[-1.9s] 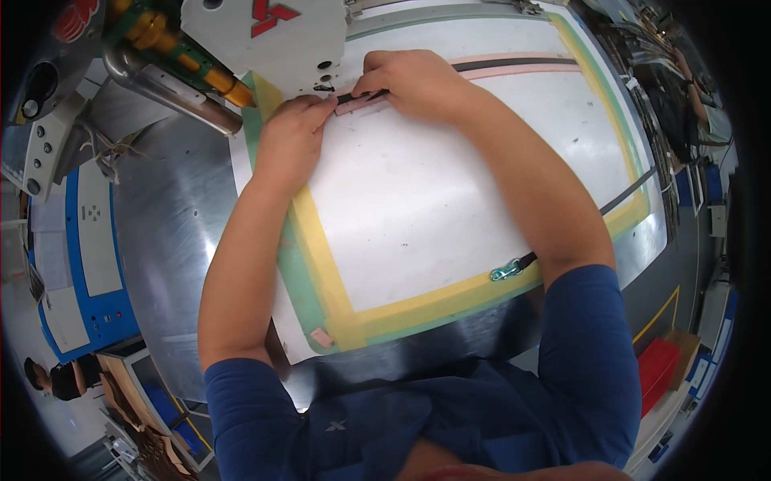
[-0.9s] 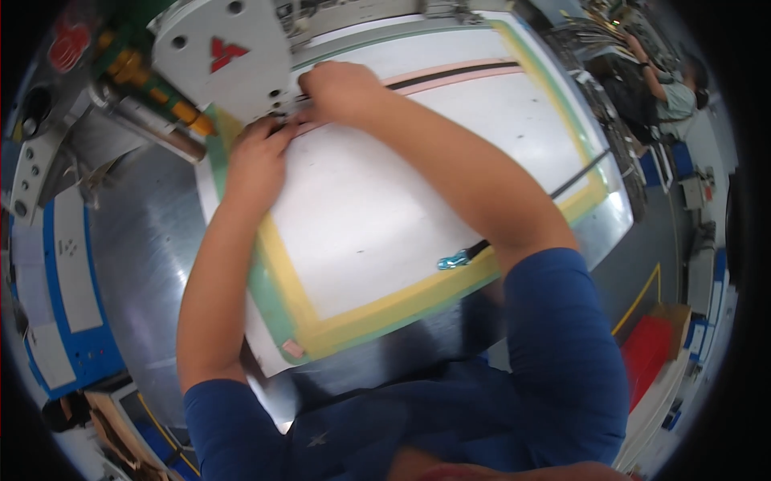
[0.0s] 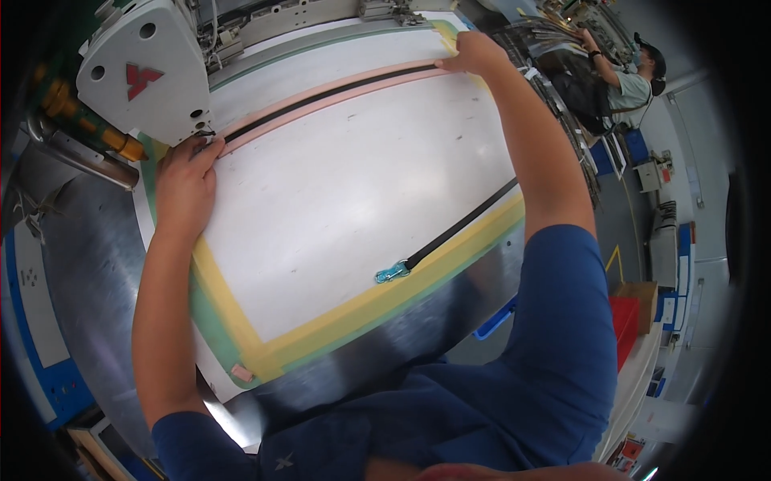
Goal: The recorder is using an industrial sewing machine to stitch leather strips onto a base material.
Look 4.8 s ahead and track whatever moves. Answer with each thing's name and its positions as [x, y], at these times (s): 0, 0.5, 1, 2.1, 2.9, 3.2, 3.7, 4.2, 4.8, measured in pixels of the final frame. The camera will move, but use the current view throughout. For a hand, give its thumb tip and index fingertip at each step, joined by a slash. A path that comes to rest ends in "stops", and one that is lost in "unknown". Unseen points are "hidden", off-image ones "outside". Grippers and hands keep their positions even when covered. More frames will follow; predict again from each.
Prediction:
black leather strap with blue buckle: [323, 95] [330, 94] [313, 102] [314, 94] [314, 95] [314, 95] [303, 100] [311, 97] [278, 109]
small black thread snips: hidden hidden hidden [263, 144] [263, 144] [261, 146] [256, 150] [260, 146] [293, 127]
left hand: [202, 162]/[218, 140] [208, 162]/[221, 141] [219, 161]/[226, 136] [225, 167]/[215, 142] [226, 167]/[215, 141] [227, 166]/[215, 141] [226, 164]/[216, 146] [232, 163]/[225, 144] [225, 173]/[216, 152]
right hand: [440, 66]/[460, 47] [461, 71]/[462, 64] [355, 84]/[352, 83] [270, 148]/[256, 132] [268, 149]/[259, 135] [267, 149]/[258, 135] [268, 152]/[255, 136] [270, 148]/[261, 133] [311, 120]/[292, 113]

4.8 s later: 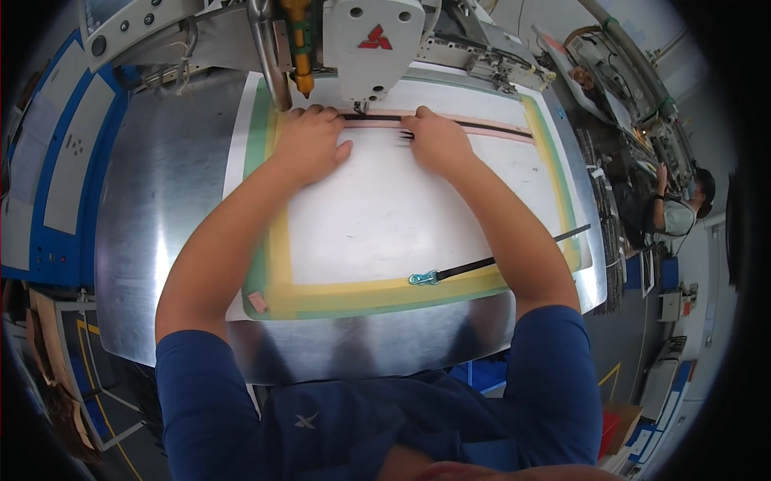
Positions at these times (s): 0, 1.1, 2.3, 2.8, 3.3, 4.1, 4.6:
black leather strap with blue buckle: [404, 118] [383, 118] [329, 117] [297, 119] [272, 123] [244, 127] [263, 123]
small black thread snips: [407, 137] hidden hidden hidden hidden [377, 142] [382, 136]
left hand: [343, 145]/[341, 126] [350, 158]/[329, 124] [350, 153]/[323, 128] [357, 157]/[333, 126] [365, 159]/[345, 123] [362, 161]/[341, 123] [265, 148]/[253, 127]
right hand: [423, 137]/[410, 126] [449, 133]/[427, 123] [458, 136]/[435, 122] [441, 138]/[422, 125] [415, 137]/[393, 126] [380, 147]/[369, 128] [391, 139]/[377, 120]

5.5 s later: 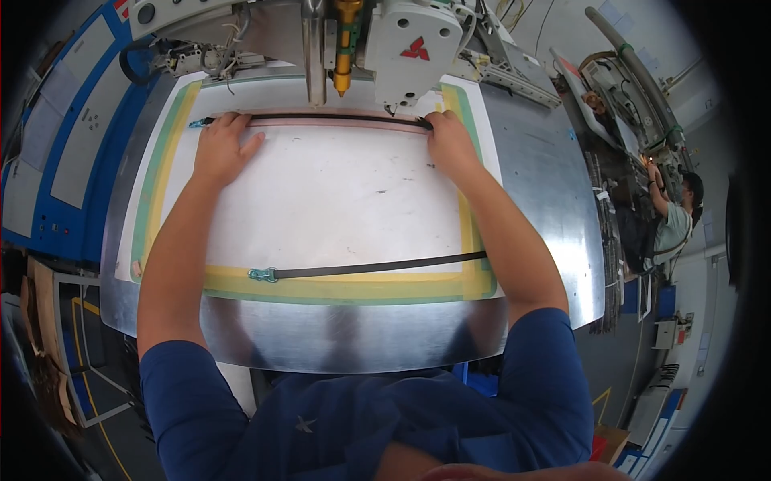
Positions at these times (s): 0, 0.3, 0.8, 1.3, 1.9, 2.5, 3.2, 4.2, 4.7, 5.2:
black leather strap with blue buckle: [316, 115] [323, 116] [323, 116] [388, 119] [461, 132] stops
black leather strap with blue buckle: [379, 266] [379, 266] [379, 266] [454, 260] [482, 225] [470, 229] stops
small black thread snips: [424, 123] [456, 112] [441, 144] [432, 256] [382, 208] [394, 172] [404, 139] [404, 137] [404, 136] [421, 138]
right hand: [433, 134]/[429, 118] [452, 121]/[447, 105] [448, 147]/[442, 129] [427, 285]/[422, 258] [382, 221]/[383, 210] [419, 139]/[408, 131] [414, 142]/[404, 131] [413, 137]/[403, 130] [415, 139]/[401, 127] [430, 138]/[414, 128]

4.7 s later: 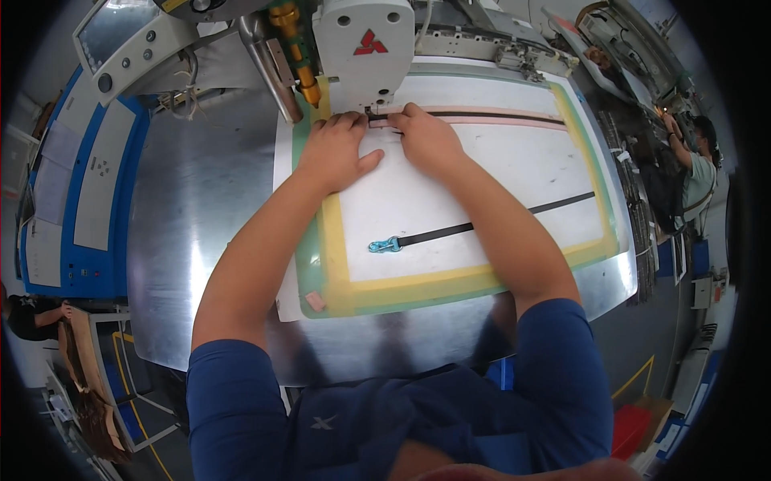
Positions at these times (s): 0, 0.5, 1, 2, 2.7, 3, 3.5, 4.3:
black leather strap with blue buckle: [455, 114] [458, 114] [422, 115] [395, 115] [371, 116] [354, 118] [321, 124] [292, 129]
small black thread snips: [398, 132] [417, 130] [435, 129] hidden hidden hidden hidden hidden
left hand: [375, 153]/[361, 119] [371, 155]/[359, 119] [367, 151]/[359, 120] [366, 139]/[352, 125] [364, 141]/[349, 128] [359, 142]/[346, 129] [385, 156]/[363, 123] [377, 156]/[350, 128]
right hand: [409, 133]/[394, 123] [425, 129]/[407, 121] [448, 131]/[432, 120] [445, 130]/[424, 118] [449, 130]/[426, 118] [456, 129]/[434, 117] [430, 132]/[408, 121] [428, 130]/[406, 120]

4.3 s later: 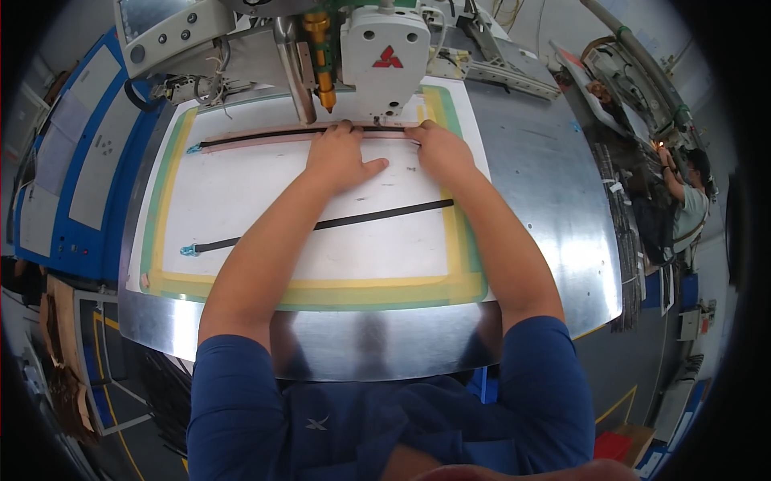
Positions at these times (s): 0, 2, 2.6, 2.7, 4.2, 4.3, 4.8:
black leather strap with blue buckle: [304, 131] [252, 199] [244, 227] [245, 224] [623, 375] [599, 373] hidden
black leather strap with blue buckle: [323, 225] [323, 225] [323, 225] [323, 225] [354, 222] [354, 212] [346, 217]
small black thread snips: hidden [401, 151] [349, 145] [346, 149] hidden hidden hidden
left hand: [382, 165]/[358, 137] [138, 268]/[142, 281] [140, 291]/[148, 307] [141, 289]/[148, 306] [216, 237]/[213, 230] [217, 236]/[213, 229] [224, 236]/[222, 227]
right hand: [431, 146]/[412, 135] [405, 158]/[407, 144] [355, 155]/[351, 141] [346, 160]/[342, 145] [674, 349]/[674, 354] [656, 355]/[654, 360] [640, 372]/[638, 373]

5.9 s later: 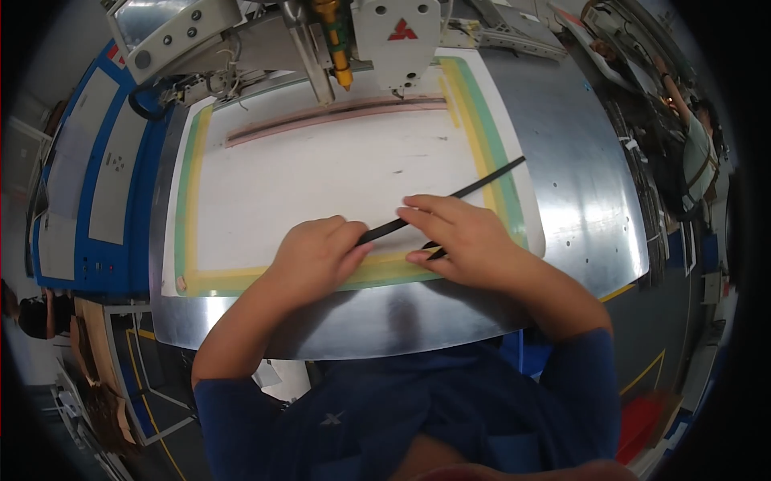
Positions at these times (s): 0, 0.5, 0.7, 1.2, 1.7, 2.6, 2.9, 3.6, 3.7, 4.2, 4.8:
black leather strap with blue buckle: [422, 212] [455, 178] [469, 176] [480, 164] [478, 125] [483, 113] [482, 111] [479, 112] [482, 113] [468, 113] [478, 113]
small black thread snips: [434, 250] [480, 180] [462, 176] [434, 160] hidden hidden hidden hidden hidden hidden hidden
left hand: [361, 245]/[356, 231] [357, 197]/[361, 183] [376, 183]/[380, 167] [406, 136]/[397, 111] [388, 122]/[378, 109] [383, 118]/[396, 111] stops
right hand: [421, 243]/[415, 214] [470, 179]/[468, 172] [456, 173]/[451, 163] [435, 165]/[429, 154] [436, 116]/[421, 112] [437, 111]/[412, 112] [434, 112]/[409, 111] [428, 111]/[417, 106] [420, 109]/[422, 101] [468, 107]/[481, 87] [579, 121]/[594, 122]

